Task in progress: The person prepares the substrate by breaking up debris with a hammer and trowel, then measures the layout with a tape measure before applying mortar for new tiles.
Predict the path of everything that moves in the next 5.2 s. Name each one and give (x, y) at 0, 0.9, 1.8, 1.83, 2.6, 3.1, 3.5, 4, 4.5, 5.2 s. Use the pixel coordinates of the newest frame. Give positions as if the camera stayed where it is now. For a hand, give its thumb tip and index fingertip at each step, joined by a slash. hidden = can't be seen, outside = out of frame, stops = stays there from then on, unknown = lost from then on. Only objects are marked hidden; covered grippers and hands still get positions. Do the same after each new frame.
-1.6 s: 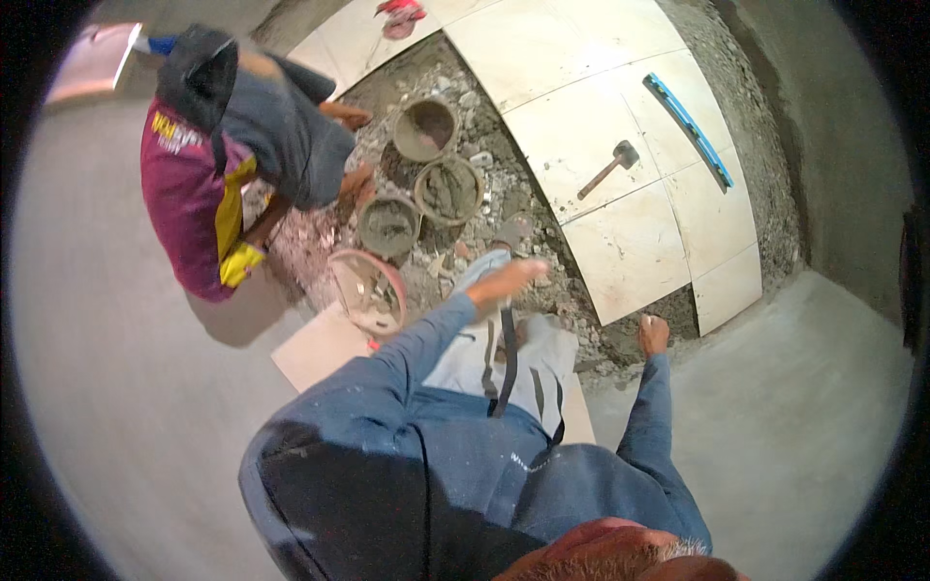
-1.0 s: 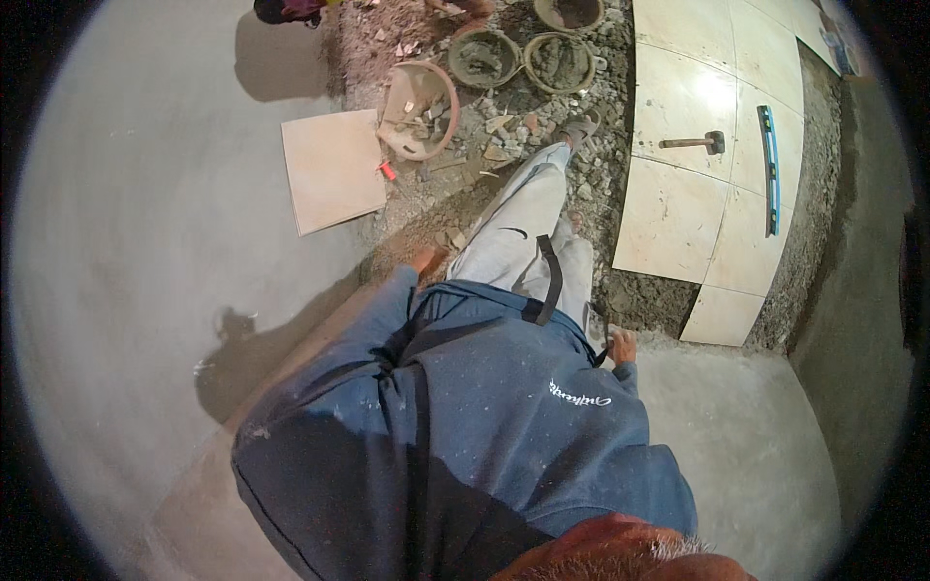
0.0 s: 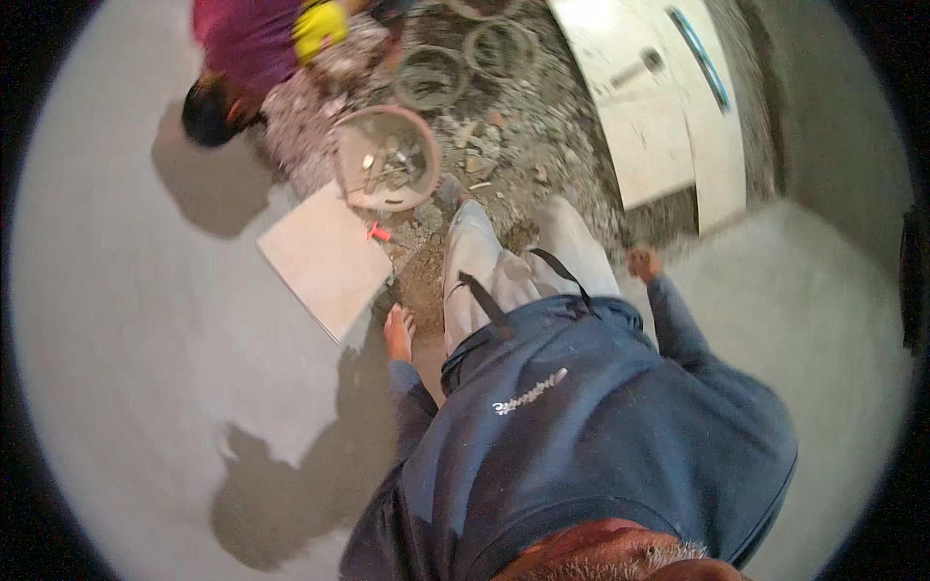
small mortar bucket: (430, 77) (430, 77) (430, 77) (430, 77) (430, 77) (430, 77) (430, 77) (441, 73) (513, 137) (538, 257)
left hand: (389, 310)/(391, 307) (381, 275)/(369, 258) (432, 338)/(429, 331) (427, 338)/(423, 332) (471, 240)/(443, 224) (446, 239)/(428, 209) (432, 234)/(422, 214) (431, 233)/(420, 213) (441, 228)/(425, 204) (444, 221)/(428, 198)
right hand: (621, 250)/(620, 257) (563, 317)/(563, 318) (616, 284)/(617, 284) (612, 285)/(613, 284) (606, 296)/(603, 290) (512, 193)/(514, 193) (453, 103)/(459, 106) (413, 69)/(412, 77) (512, 160)/(503, 164) (548, 259)/(540, 262)

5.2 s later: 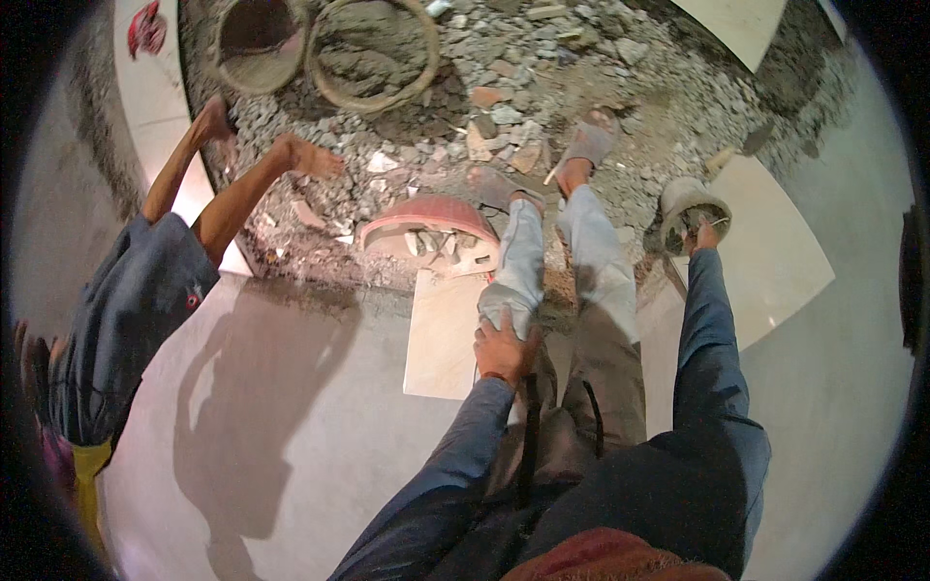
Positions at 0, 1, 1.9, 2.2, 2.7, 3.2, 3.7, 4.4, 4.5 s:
large mortar bucket with tan rim: (372, 51) (372, 51) (381, 40) (375, 52) (586, 101) (734, 136) (694, 123) (716, 127) (716, 127)
trowel with wooden handle: (744, 145) (744, 145) (744, 145) (744, 145) (744, 145) hidden hidden (757, 189) (762, 195)
left hand: (535, 332)/(502, 307) (549, 333)/(514, 310) (533, 331)/(504, 310) (520, 331)/(506, 317) (528, 324)/(495, 299) (520, 320)/(493, 290) (528, 301)/(504, 266) (540, 316)/(512, 282) (540, 318)/(513, 284)
right hand: (704, 214)/(697, 218) (370, 117)/(375, 102) (321, 109)/(335, 103) (343, 50)/(349, 74) (615, 103)/(588, 103) (754, 164)/(740, 158) (723, 175)/(727, 176) (763, 192)/(757, 191) (767, 197)/(762, 195)

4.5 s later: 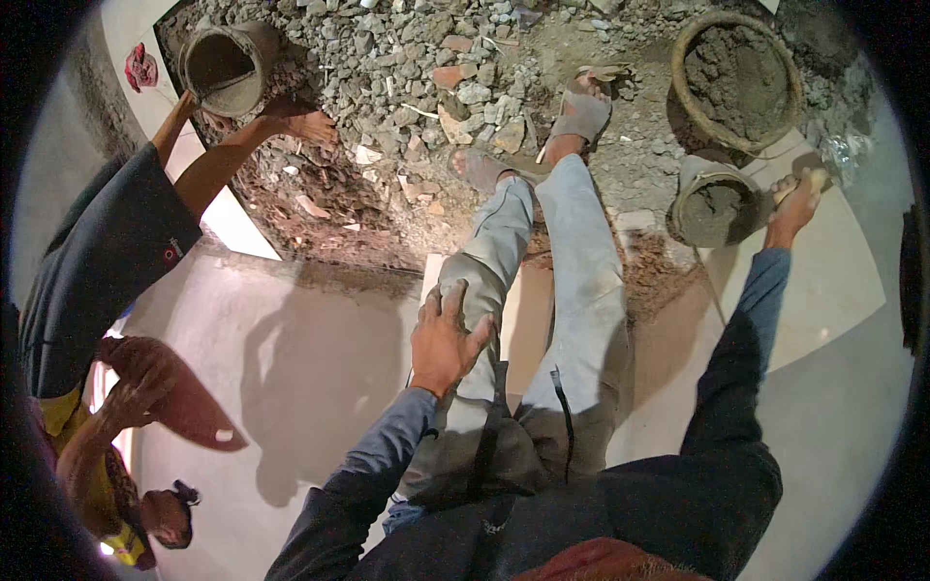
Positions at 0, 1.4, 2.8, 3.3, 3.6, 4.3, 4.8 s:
trowel with wooden handle: (801, 170) hidden (793, 183) (379, 244) (354, 206) (306, 206) (248, 194)
left hand: (488, 323)/(459, 283) (480, 310)/(466, 288) (451, 367)/(458, 358) (376, 389)/(375, 378) (360, 354)/(360, 344) (356, 237)/(358, 237) (334, 239)/(331, 246)
right hand: (806, 172)/(800, 170) (151, 409)/(128, 387) (738, 307)/(767, 303) (394, 301)/(393, 267) (378, 264)/(372, 224) (309, 245)/(310, 222) (254, 212)/(245, 208)

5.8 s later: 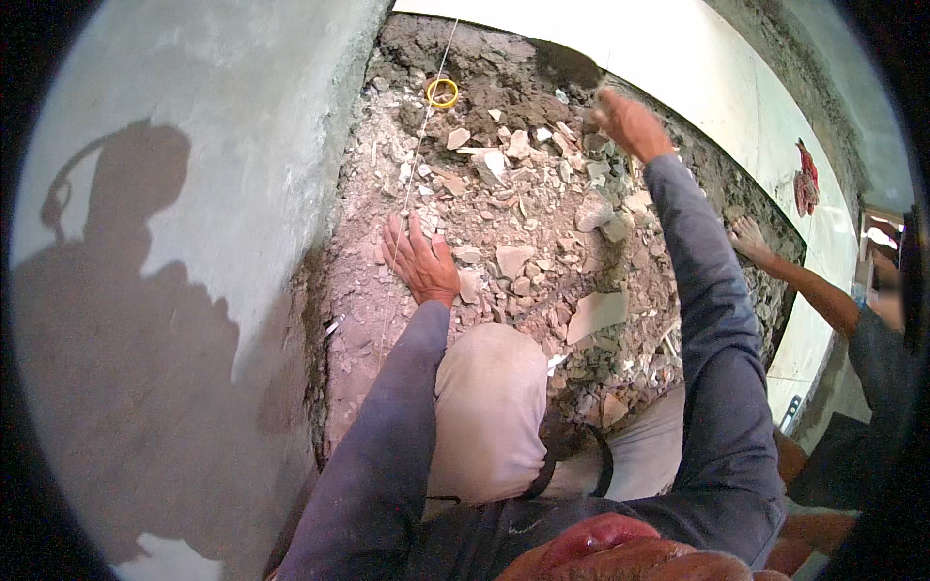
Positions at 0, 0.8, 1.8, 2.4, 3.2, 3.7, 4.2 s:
trowel with wooden handle: (574, 70) (528, 52) (459, 71) (425, 74) (435, 73) (470, 69) (485, 65)
right hand: (597, 113)/(603, 98) (554, 97)/(560, 76) (476, 75)/(486, 60) (482, 88)/(481, 82) (484, 115)/(483, 94) (487, 106)/(502, 102) (535, 96)/(537, 81)

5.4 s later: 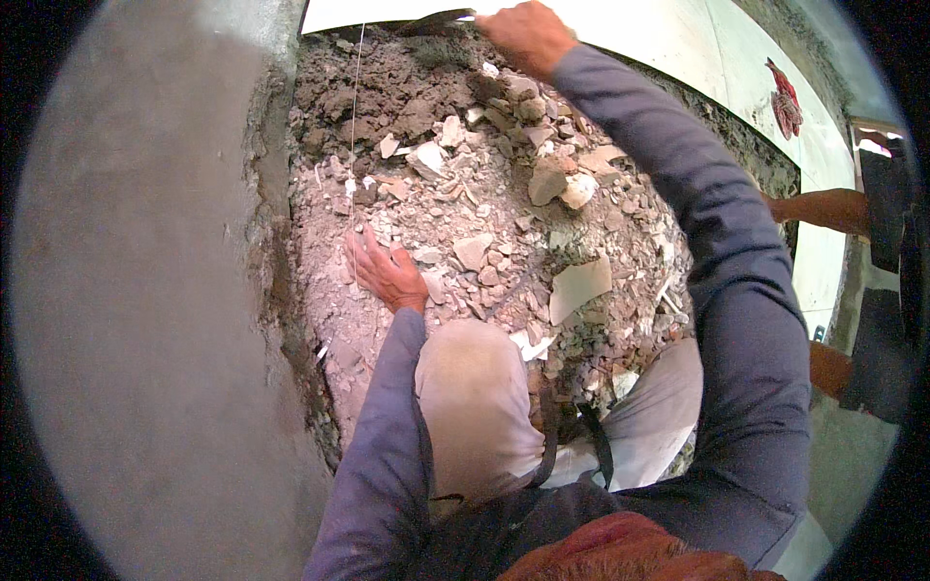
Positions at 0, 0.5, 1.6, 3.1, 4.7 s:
trowel with wooden handle: (443, 22) (673, 74) (603, 56) (623, 84) (458, 215)
right hand: (495, 29)/(486, 21) (713, 111)/(705, 89) (641, 84)/(634, 71) (664, 127)/(658, 101) (493, 270)/(499, 235)

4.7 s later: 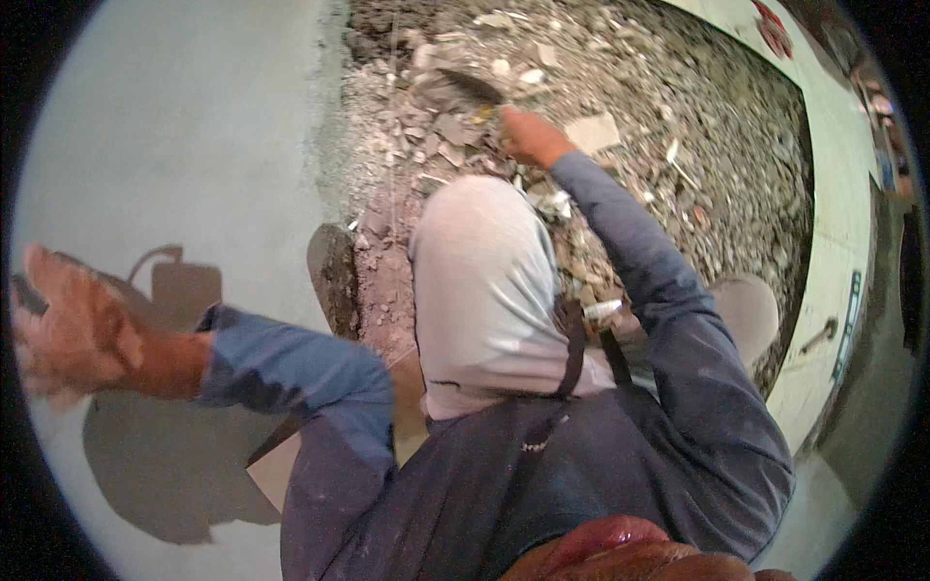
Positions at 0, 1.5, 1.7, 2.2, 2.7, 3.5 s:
trowel with wooden handle: (471, 92) (491, 98) (618, 37) (468, 109) (508, 9) (420, 190)
right hand: (504, 136)/(508, 110) (535, 156)/(531, 133) (604, 86)/(614, 73) (489, 148)/(498, 128) (513, 62)/(519, 49) (457, 235)/(436, 211)

